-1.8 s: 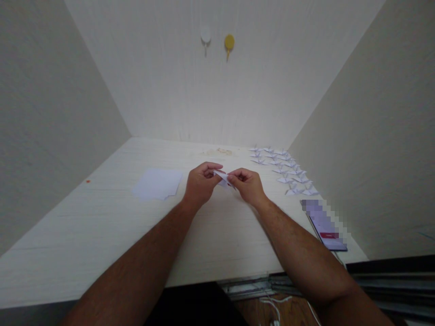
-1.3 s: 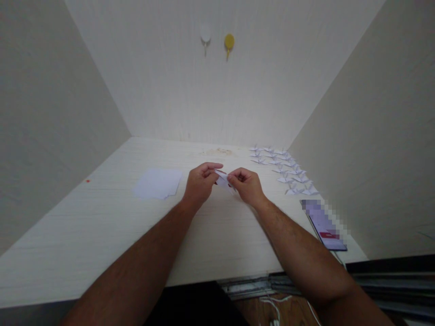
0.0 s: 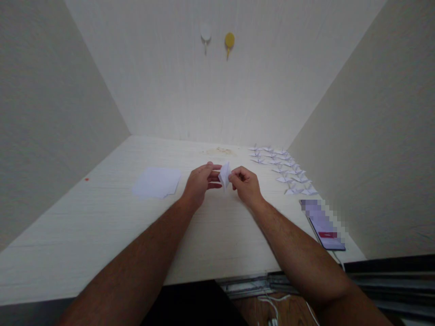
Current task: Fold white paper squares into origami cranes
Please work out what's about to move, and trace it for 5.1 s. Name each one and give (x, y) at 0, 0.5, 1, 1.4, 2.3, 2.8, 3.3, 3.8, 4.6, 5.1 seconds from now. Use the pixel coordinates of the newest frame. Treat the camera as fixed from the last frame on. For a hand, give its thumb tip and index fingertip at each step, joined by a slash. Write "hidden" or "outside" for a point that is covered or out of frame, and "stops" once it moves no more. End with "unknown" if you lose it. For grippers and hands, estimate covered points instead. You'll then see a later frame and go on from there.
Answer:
left hand: (215, 162)/(222, 168) (231, 180)/(229, 170) (232, 181)/(231, 166) (226, 184)/(231, 169) (226, 178)/(228, 174) (228, 182)/(229, 174) (226, 175)/(225, 173) (226, 174)/(225, 174) (226, 173)/(224, 177) (228, 172)/(227, 177)
right hand: (229, 175)/(231, 179) (228, 175)/(231, 178) (229, 173)/(229, 179) (230, 176)/(230, 168) (230, 178)/(224, 176) (230, 179)/(224, 179) (227, 177)/(230, 170) stops

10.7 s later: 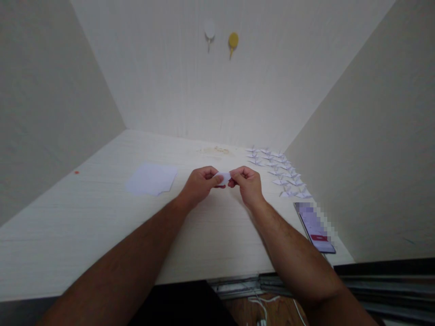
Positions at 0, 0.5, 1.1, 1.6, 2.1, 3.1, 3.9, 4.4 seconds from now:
right hand: (232, 171)/(232, 175) (230, 174)/(232, 180) (229, 173)/(231, 177) (231, 172)/(232, 176) (227, 176)/(227, 175) (222, 180)/(227, 179) (221, 183)/(227, 183) (225, 180)/(224, 181)

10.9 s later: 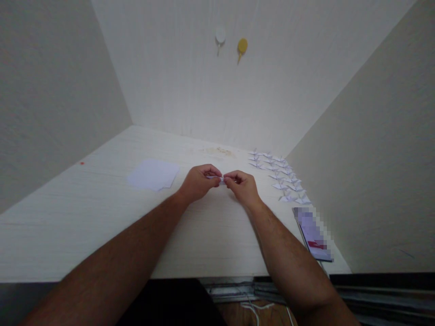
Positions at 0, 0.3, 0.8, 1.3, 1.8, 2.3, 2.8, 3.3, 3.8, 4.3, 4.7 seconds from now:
left hand: (223, 181)/(220, 177) (222, 181)/(220, 177) (222, 181)/(221, 177) (223, 180)/(220, 178) (224, 180)/(221, 178) (226, 180)/(222, 177) (225, 180)/(220, 178) (222, 178)/(218, 176) (218, 173)/(218, 166) (221, 182)/(221, 180) (223, 180)/(221, 180)

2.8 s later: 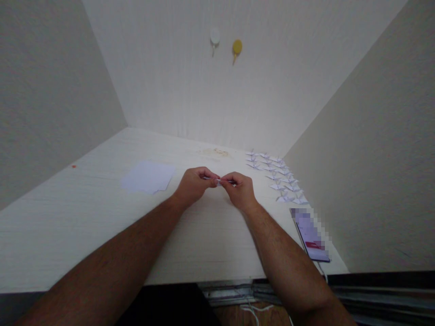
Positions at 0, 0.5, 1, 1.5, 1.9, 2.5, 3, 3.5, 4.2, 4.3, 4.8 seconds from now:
left hand: (222, 181)/(217, 179) (219, 179)/(215, 178) (215, 175)/(215, 167) (218, 183)/(218, 181) (220, 181)/(218, 181) (220, 181)/(218, 183) (221, 180)/(220, 183) (221, 179)/(218, 182) (221, 181)/(219, 183) (222, 180)/(220, 182) (223, 182)/(221, 180)
right hand: (221, 180)/(222, 183) (222, 180)/(222, 182) (220, 181)/(224, 173) (220, 180)/(223, 179) (223, 179)/(222, 178) (221, 181)/(223, 182) (223, 180)/(222, 183) (224, 181)/(220, 182) (220, 183)/(223, 181) stops

